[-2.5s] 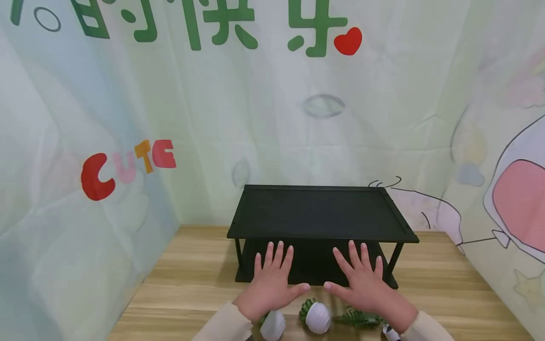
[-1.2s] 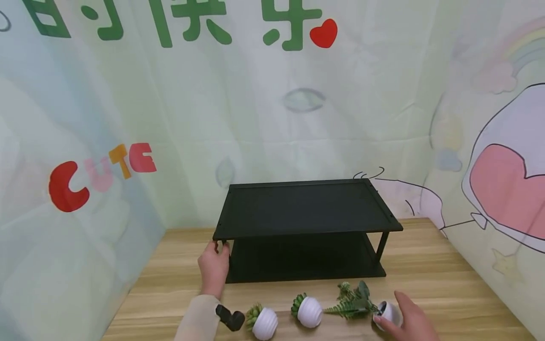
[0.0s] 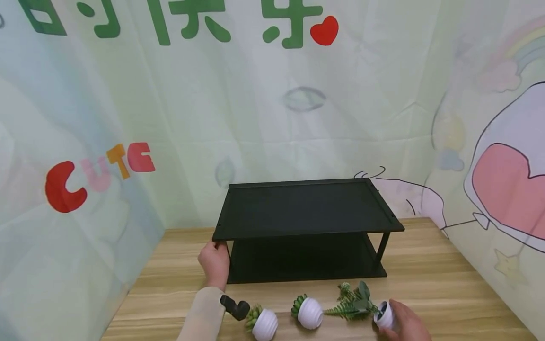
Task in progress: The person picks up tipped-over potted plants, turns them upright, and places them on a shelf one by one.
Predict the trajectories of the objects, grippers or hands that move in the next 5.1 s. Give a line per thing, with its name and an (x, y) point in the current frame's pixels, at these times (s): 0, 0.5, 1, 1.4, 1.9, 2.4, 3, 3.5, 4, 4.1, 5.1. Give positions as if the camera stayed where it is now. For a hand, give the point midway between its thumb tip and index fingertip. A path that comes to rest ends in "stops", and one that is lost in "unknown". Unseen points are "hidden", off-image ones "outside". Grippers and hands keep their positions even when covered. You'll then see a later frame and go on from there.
leafy fern plant in white pot: (376, 311) (376, 310) (381, 301) (381, 304) (376, 304) (375, 307) (379, 309) (381, 313) (381, 313) (382, 313) (381, 299)
right hand: (372, 313) (372, 313) (372, 308) (373, 310) (369, 312) (368, 315) (372, 315) (373, 316) (372, 316) (372, 316) (371, 302)

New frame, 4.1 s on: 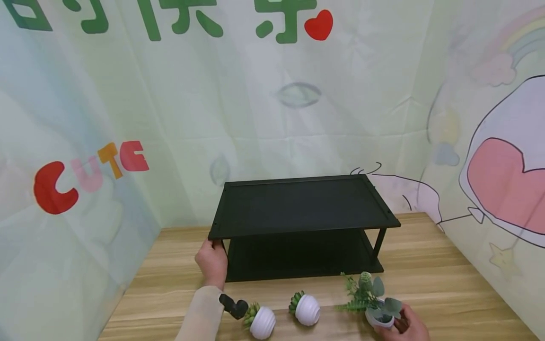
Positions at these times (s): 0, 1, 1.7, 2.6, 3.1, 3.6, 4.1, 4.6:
leafy fern plant in white pot: (378, 309) (377, 296) (376, 269) (376, 231) (372, 210) (366, 199) (364, 195) (362, 196)
right hand: (368, 312) (367, 298) (368, 272) (370, 241) (367, 220) (360, 208) (358, 203) (357, 203)

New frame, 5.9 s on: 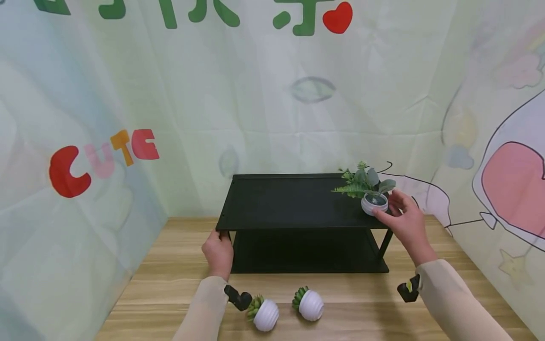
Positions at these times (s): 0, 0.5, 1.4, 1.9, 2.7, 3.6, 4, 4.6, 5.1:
green succulent in white pot: (308, 303) (308, 303) (308, 303) (308, 303) (308, 303) (306, 303) (305, 303) (306, 299) (317, 292)
right hand: (370, 199) (366, 208) (337, 241) (321, 261) (303, 283) (294, 295) (292, 303) (293, 301) (301, 293)

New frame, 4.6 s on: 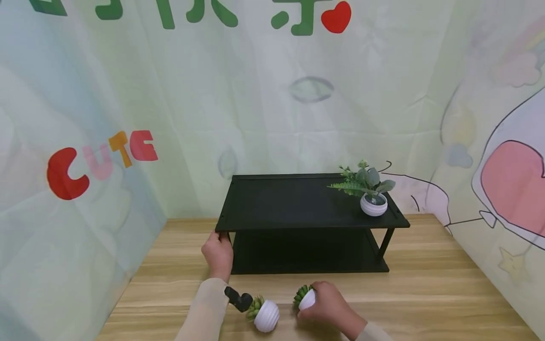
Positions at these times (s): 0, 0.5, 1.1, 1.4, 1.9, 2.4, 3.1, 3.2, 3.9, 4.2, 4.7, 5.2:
green succulent in white pot: (306, 299) (317, 293) (320, 299) (320, 300) (321, 300) (326, 304) (328, 308) (328, 307) (327, 303) (326, 295) (322, 281) (322, 263)
right hand: (293, 302) (302, 293) (306, 298) (306, 299) (307, 300) (310, 305) (313, 306) (313, 306) (313, 304) (312, 297) (309, 284) (310, 267)

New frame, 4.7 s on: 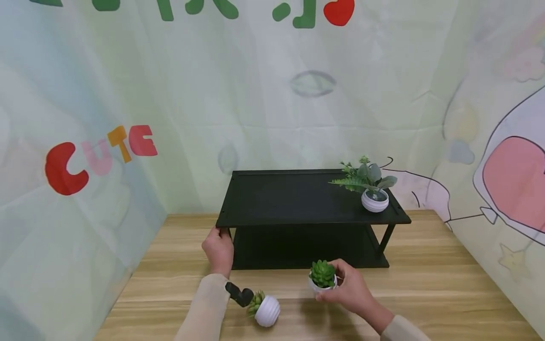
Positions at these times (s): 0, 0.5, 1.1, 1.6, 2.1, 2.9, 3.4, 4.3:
green succulent in white pot: (323, 278) (323, 259) (320, 237) (318, 220) (315, 203) (314, 198) stops
right hand: (309, 280) (311, 263) (308, 241) (306, 225) (303, 208) (302, 200) stops

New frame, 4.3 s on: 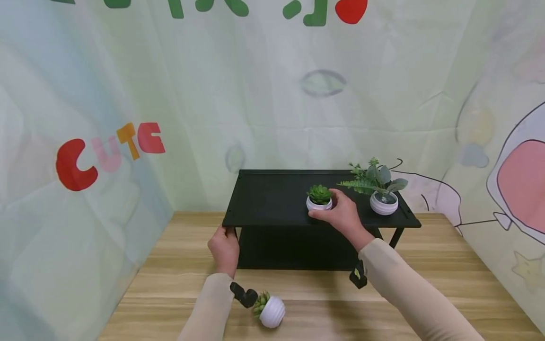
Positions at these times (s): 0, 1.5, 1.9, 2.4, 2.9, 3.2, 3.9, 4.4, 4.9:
reddish-green succulent in white pot: (269, 310) (269, 310) (269, 310) (269, 310) (269, 310) (267, 309) (267, 309) (290, 302) (289, 308)
right hand: (309, 200) (292, 248) (277, 271) (266, 292) (260, 301) (257, 307) (258, 310) (279, 300) (280, 308)

